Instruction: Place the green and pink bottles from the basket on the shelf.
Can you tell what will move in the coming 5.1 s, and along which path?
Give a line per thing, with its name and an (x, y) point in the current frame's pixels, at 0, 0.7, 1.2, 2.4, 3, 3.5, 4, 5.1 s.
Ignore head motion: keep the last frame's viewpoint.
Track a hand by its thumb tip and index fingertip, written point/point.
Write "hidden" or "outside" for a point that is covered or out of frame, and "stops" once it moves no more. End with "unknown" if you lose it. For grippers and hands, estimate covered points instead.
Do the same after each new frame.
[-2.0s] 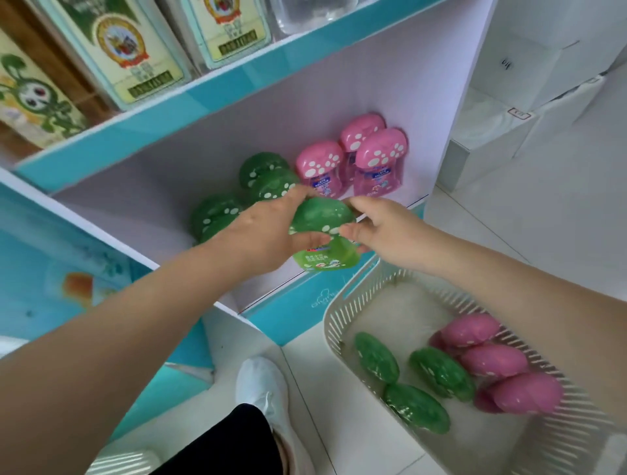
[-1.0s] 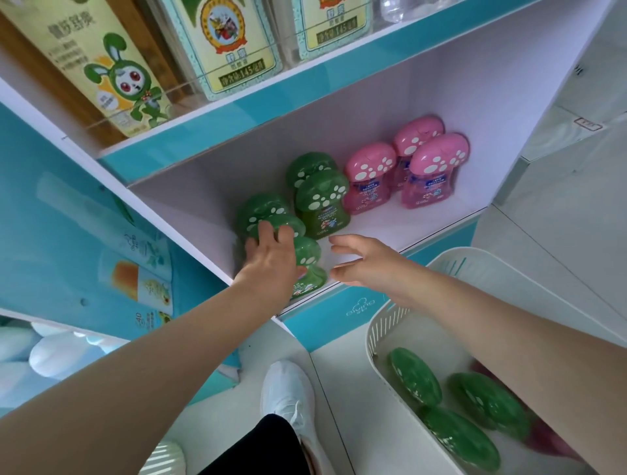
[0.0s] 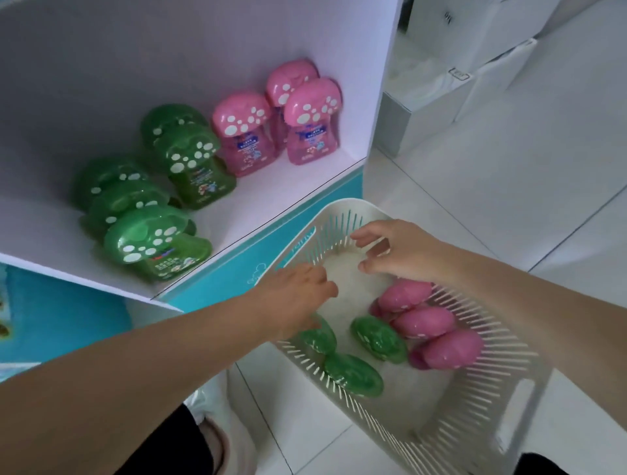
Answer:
green mushroom-cap bottle: (315, 336) (327, 328) (331, 229) (210, 185) (215, 184) (202, 174) stops
green mushroom-cap bottle: (379, 339) (379, 339) (379, 339) (379, 339) (379, 339) (379, 339) (389, 343) (344, 261)
left hand: (323, 317)/(340, 282) (314, 336)/(335, 304) (342, 246)/(328, 207) (215, 179)/(187, 148) (214, 185)/(193, 141) (278, 225)/(274, 161) (380, 333)/(404, 307) (338, 277)/(353, 228)
right hand: (357, 268)/(347, 235) (372, 276)/(360, 245) (344, 171)/(335, 183) (266, 173)/(260, 161) (278, 189)/(271, 174) (327, 222)/(319, 201) (409, 239)/(403, 224) (356, 215)/(353, 183)

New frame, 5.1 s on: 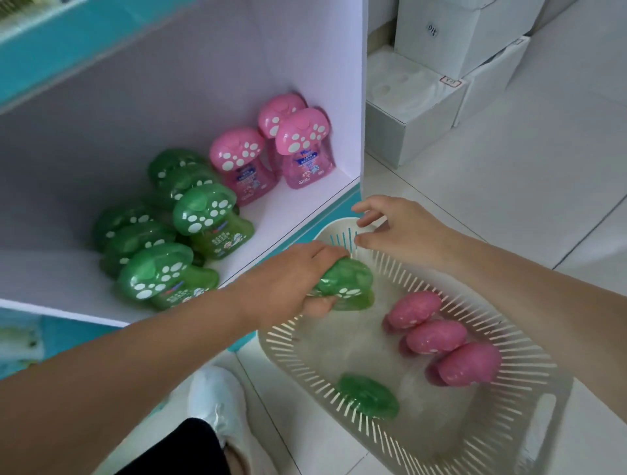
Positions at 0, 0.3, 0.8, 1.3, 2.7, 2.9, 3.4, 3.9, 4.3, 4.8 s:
green mushroom-cap bottle: (345, 283) (275, 230) (213, 225) (216, 240) (218, 237) (216, 237) (215, 236) (229, 240) stops
left hand: (338, 300)/(350, 250) (282, 259)/(274, 196) (217, 244)/(209, 190) (219, 261)/(212, 224) (187, 282)/(167, 239) (187, 280)/(164, 245) (182, 284)/(163, 240) (218, 264)/(179, 206) (339, 303)/(332, 252) (409, 318)/(396, 283)
right hand: (352, 238)/(347, 206) (256, 257)/(259, 200) (219, 243)/(214, 196) (226, 264)/(212, 219) (212, 256)/(239, 230) (215, 254)/(229, 238) (214, 250)/(227, 236) (245, 264)/(274, 217) (356, 294)/(356, 237) (434, 288)/(421, 252)

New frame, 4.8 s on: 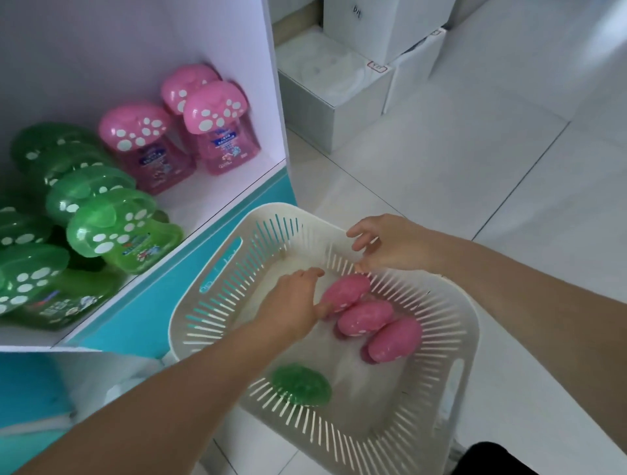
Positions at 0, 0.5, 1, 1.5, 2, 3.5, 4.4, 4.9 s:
pink mushroom-cap bottle: (345, 293) (352, 292) (308, 252) (227, 158) (191, 160) (189, 155) (158, 160) (158, 160)
left hand: (335, 302)/(323, 268) (355, 301)/(344, 284) (315, 255)/(305, 243) (214, 146)/(206, 124) (174, 162)/(151, 124) (212, 154)/(190, 121) (302, 271)/(292, 243) (295, 286)/(288, 255)
right hand: (355, 269)/(344, 234) (354, 258)/(343, 230) (319, 248)/(305, 214) (217, 148)/(220, 110) (175, 143)/(195, 124) (268, 173)/(273, 151) (357, 317)/(340, 274) (371, 336)/(350, 294)

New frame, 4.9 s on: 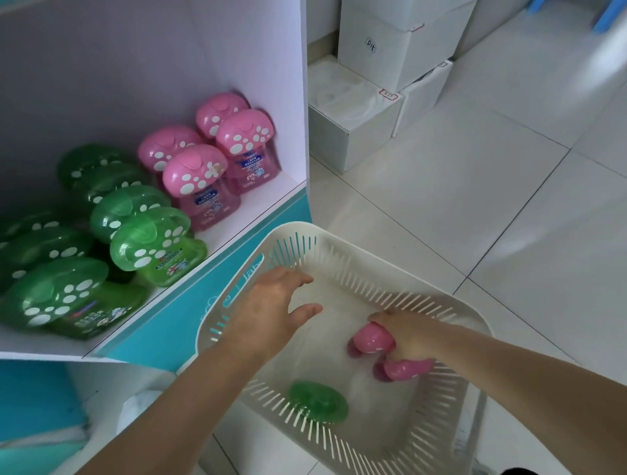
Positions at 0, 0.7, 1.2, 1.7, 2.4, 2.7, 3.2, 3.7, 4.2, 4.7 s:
green mushroom-cap bottle: (318, 402) (318, 402) (318, 402) (318, 402) (318, 402) (318, 402) (318, 402) (318, 402) (328, 396) (305, 343)
pink mushroom-cap bottle: (371, 339) (315, 286) (289, 220) (261, 147) (275, 154) (280, 159) (271, 158) stops
left hand: (321, 302)/(313, 273) (327, 312)/(304, 254) (285, 238)/(269, 191) (272, 149)/(232, 108) (277, 155)/(241, 123) (283, 163)/(250, 129) (306, 195)/(281, 150) (338, 398)/(336, 354) (321, 414)/(321, 377) (304, 358)/(292, 333)
right hand: (388, 353)/(366, 311) (311, 306)/(302, 274) (271, 233)/(267, 186) (289, 193)/(306, 144) (304, 193)/(315, 157) (306, 193)/(316, 158) (328, 217)/(331, 179) (380, 305)/(363, 263) (385, 329)/(368, 287) (419, 374)/(385, 337)

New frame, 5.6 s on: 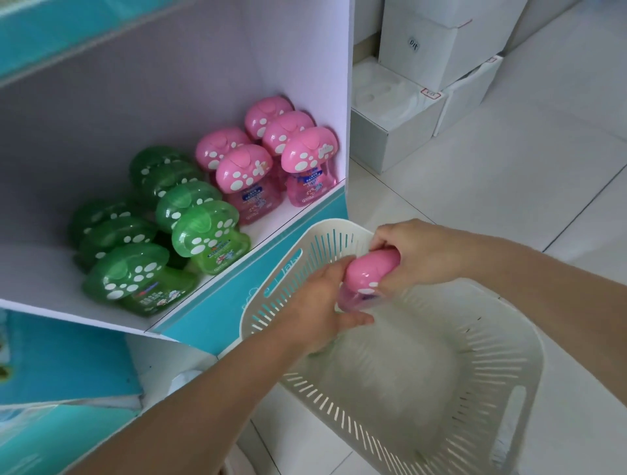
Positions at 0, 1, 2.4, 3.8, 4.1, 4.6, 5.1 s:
green mushroom-cap bottle: (323, 348) (323, 348) (323, 348) (314, 339) (309, 317) (169, 355) (28, 347)
pink mushroom-cap bottle: (368, 277) (265, 184) (268, 192) (258, 195) stops
left hand: (375, 316)/(359, 254) (270, 203)/(254, 162) (263, 193)/(239, 166) (223, 238)/(214, 207) (237, 266)/(235, 231) (193, 407)/(180, 265) (102, 346)/(57, 265)
right hand: (376, 289)/(367, 256) (260, 201)/(278, 153) (276, 196)/(274, 166) (328, 337)/(308, 318) (313, 328)/(302, 294) (177, 370)/(159, 262) (30, 358)/(37, 230)

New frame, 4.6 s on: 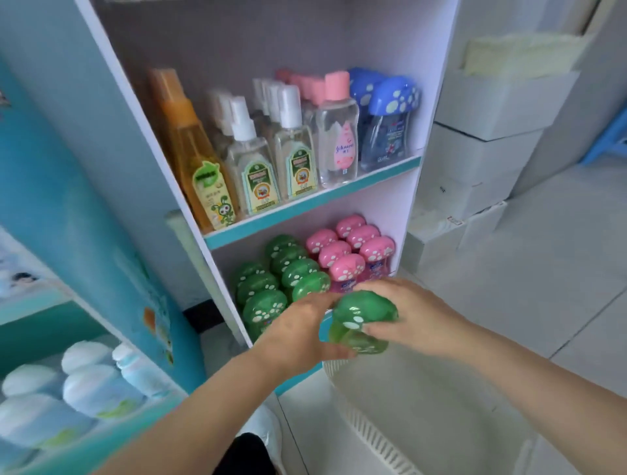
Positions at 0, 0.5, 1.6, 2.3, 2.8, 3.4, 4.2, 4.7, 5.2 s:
green mushroom-cap bottle: (361, 320) (302, 310) (255, 337) (247, 339) (250, 336) (281, 327) (284, 340) (280, 336) (274, 333)
left hand: (357, 351)/(351, 293) (314, 322)/(295, 286) (260, 349)/(247, 322) (250, 355)/(240, 326) (253, 352)/(243, 324) (284, 341)/(275, 308) (271, 265)/(253, 256) (273, 269)/(255, 256) (270, 265)/(251, 252)
right hand: (359, 329)/(348, 289) (299, 317)/(307, 270) (282, 311)/(276, 320) (278, 299)/(264, 307) (277, 302)/(265, 309) (287, 342)/(269, 309) (300, 362)/(289, 334) (296, 346)/(283, 335) (291, 341)/(275, 328)

